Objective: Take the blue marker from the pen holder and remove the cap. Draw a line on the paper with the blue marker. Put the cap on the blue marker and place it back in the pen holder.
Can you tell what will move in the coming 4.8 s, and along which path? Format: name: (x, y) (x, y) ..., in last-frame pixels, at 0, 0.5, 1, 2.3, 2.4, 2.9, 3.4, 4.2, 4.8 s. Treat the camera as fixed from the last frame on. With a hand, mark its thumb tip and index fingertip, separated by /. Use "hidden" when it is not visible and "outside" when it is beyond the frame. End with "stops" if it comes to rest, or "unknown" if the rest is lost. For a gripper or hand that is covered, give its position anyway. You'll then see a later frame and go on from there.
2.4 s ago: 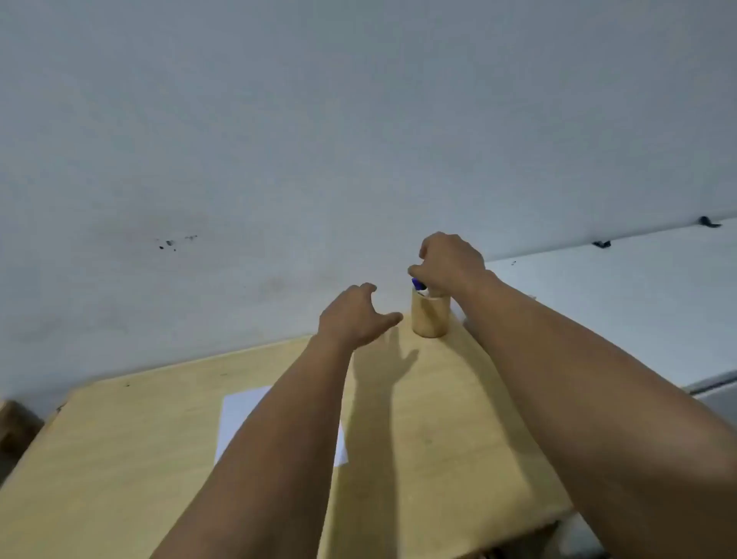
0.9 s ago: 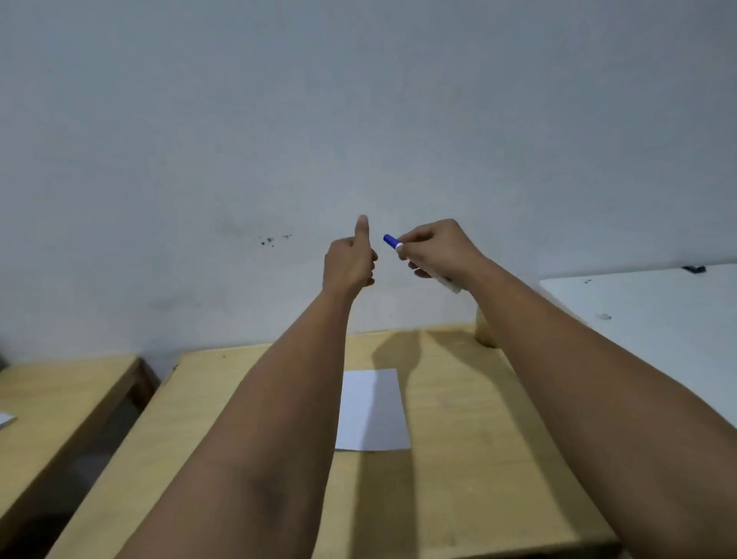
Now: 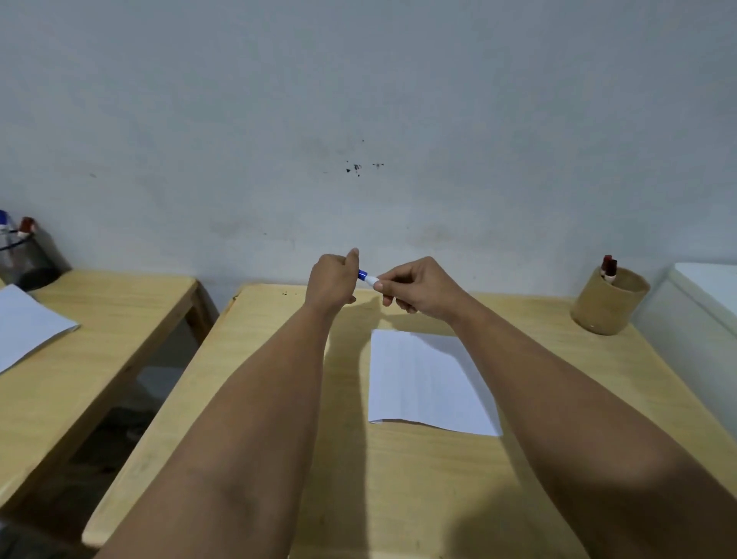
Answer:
blue marker with white barrel: (380, 285) (431, 286) (449, 284) (406, 331) (406, 331) (402, 331) (413, 327) (429, 318) (512, 316)
blue marker cap: (362, 274) (347, 301) (334, 326) (334, 326) (334, 326) (334, 326) (334, 326) (393, 283) (496, 302)
left hand: (346, 250)/(344, 280) (349, 312)/(324, 329) (393, 382)/(389, 337) (386, 409)/(356, 349) (386, 409)/(356, 349) (385, 410)/(356, 350) (340, 332)/(332, 308) (386, 276)/(394, 282) (491, 300)/(506, 306)
right hand: (382, 287)/(379, 293) (429, 276)/(414, 271) (438, 261)/(425, 280) (382, 326)/(384, 341) (382, 327)/(385, 342) (378, 330)/(380, 343) (382, 312)/(392, 330) (427, 316)/(428, 310) (505, 320)/(509, 314)

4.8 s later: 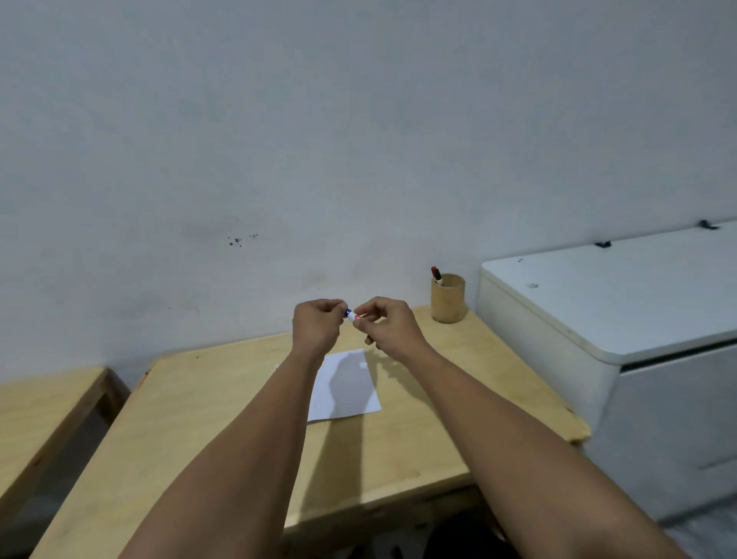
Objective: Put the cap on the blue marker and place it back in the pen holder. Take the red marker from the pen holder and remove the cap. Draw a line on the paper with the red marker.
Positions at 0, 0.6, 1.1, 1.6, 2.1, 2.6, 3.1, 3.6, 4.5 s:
blue marker with white barrel: (357, 318) (455, 256) (447, 270) (440, 282) stops
blue marker cap: (347, 312) (457, 227) (438, 276) stops
red marker with white barrel: (438, 280) (438, 280) (441, 262) (446, 241) (405, 260) (273, 317) (322, 316) (333, 307) (306, 353)
red marker cap: (434, 271) (434, 271) (436, 269) (453, 212) (380, 244) (252, 309) hidden hidden (250, 371)
left hand: (340, 311)/(349, 312) (439, 297)/(416, 276) (461, 300)/(440, 286) (454, 296)/(429, 276) (361, 235)/(363, 263) (245, 281)/(246, 320) (255, 346)/(238, 359) (262, 364)/(252, 368) (288, 416)/(262, 390)
right hand: (355, 323)/(356, 318) (456, 240)/(461, 231) (430, 272)/(441, 276) (449, 213)/(450, 222) (391, 251)/(384, 251) (255, 313)/(262, 324) (316, 308)/(303, 299) (318, 301)/(312, 308) (287, 357)/(291, 367)

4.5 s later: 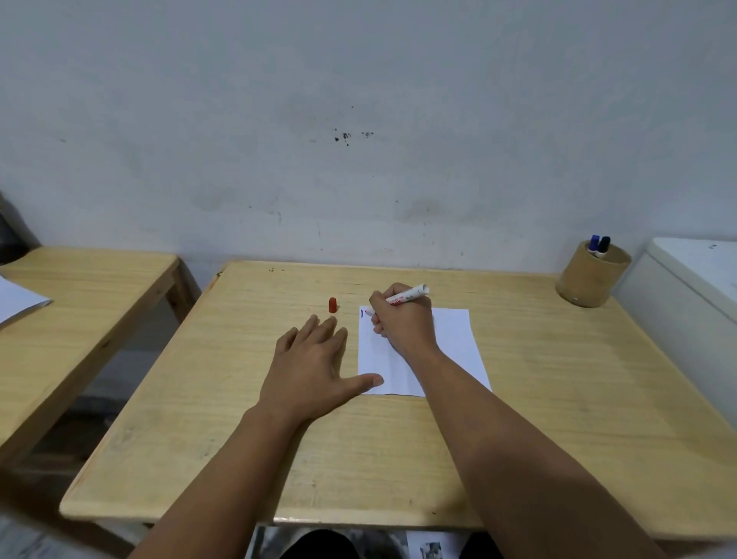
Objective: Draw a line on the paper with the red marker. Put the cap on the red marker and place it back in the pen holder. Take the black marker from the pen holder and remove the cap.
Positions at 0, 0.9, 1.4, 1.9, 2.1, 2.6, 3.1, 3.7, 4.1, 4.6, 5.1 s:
red marker with white barrel: (400, 299) (400, 297) (413, 280) (411, 264) (423, 273) (475, 294) (642, 221) (606, 246) stops
red marker cap: (333, 304) (333, 304) (328, 301) (379, 251) (397, 247) (463, 277) (659, 175) (607, 231) (603, 237) stops
black marker with white barrel: (600, 255) (600, 255) (600, 255) (600, 255) (600, 255) (600, 255) (600, 255) (600, 255) (605, 235) (613, 202) (389, 267)
black marker cap: (603, 244) (603, 244) (603, 244) (603, 244) (603, 244) (603, 244) (603, 244) (603, 244) (599, 217) (593, 172) (367, 259)
left hand: (377, 375)/(343, 330) (379, 376)/(346, 331) (335, 304)/(335, 300) (371, 242)/(379, 244) (389, 236)/(398, 239) (457, 269)/(468, 279) (592, 246)/(572, 214) (603, 289)/(587, 258) (604, 285)/(589, 259) (562, 214)/(544, 247) (360, 227)/(348, 267)
right hand: (378, 299)/(382, 313) (374, 299)/(377, 313) (372, 274)/(387, 292) (419, 271)/(411, 265) (431, 278)/(426, 268) (474, 295)/(478, 287) (652, 197)/(655, 194) (621, 237)/(623, 237) (605, 242)/(607, 242) (605, 182)/(591, 183) (384, 267)/(377, 270)

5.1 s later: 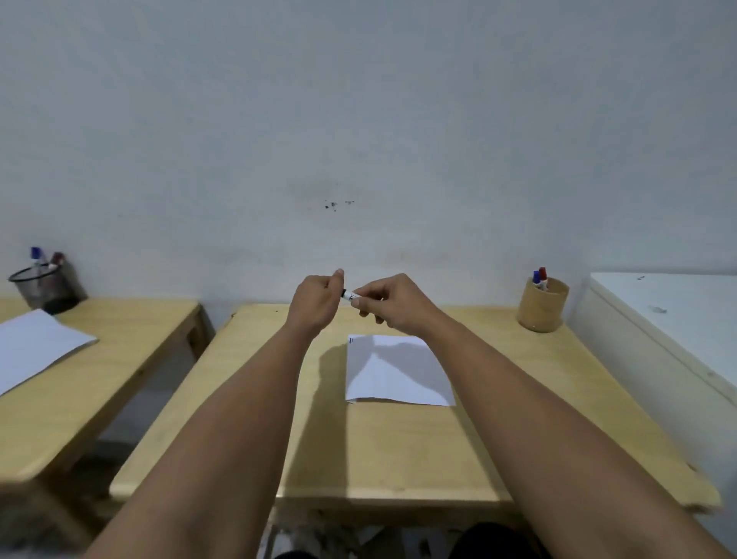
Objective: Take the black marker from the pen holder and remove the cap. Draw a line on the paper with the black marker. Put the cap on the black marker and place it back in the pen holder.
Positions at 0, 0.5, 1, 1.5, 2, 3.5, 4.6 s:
black marker with white barrel: (362, 300) (396, 308) (404, 298) (379, 327) (379, 329) (394, 314) (443, 284)
black marker cap: (344, 294) (332, 311) (321, 327) (311, 341) (311, 341) (327, 315) (429, 274)
left hand: (339, 271)/(330, 300) (319, 328)/(302, 340) (342, 352)/(330, 348) (355, 387)/(329, 371) (356, 390)/(325, 353) (324, 310)/(330, 310) (423, 267)/(427, 272)
right hand: (356, 300)/(352, 302) (399, 303)/(385, 290) (385, 290)/(381, 296) (356, 319)/(364, 336) (361, 328)/(368, 342) (395, 302)/(382, 294) (444, 293)/(444, 288)

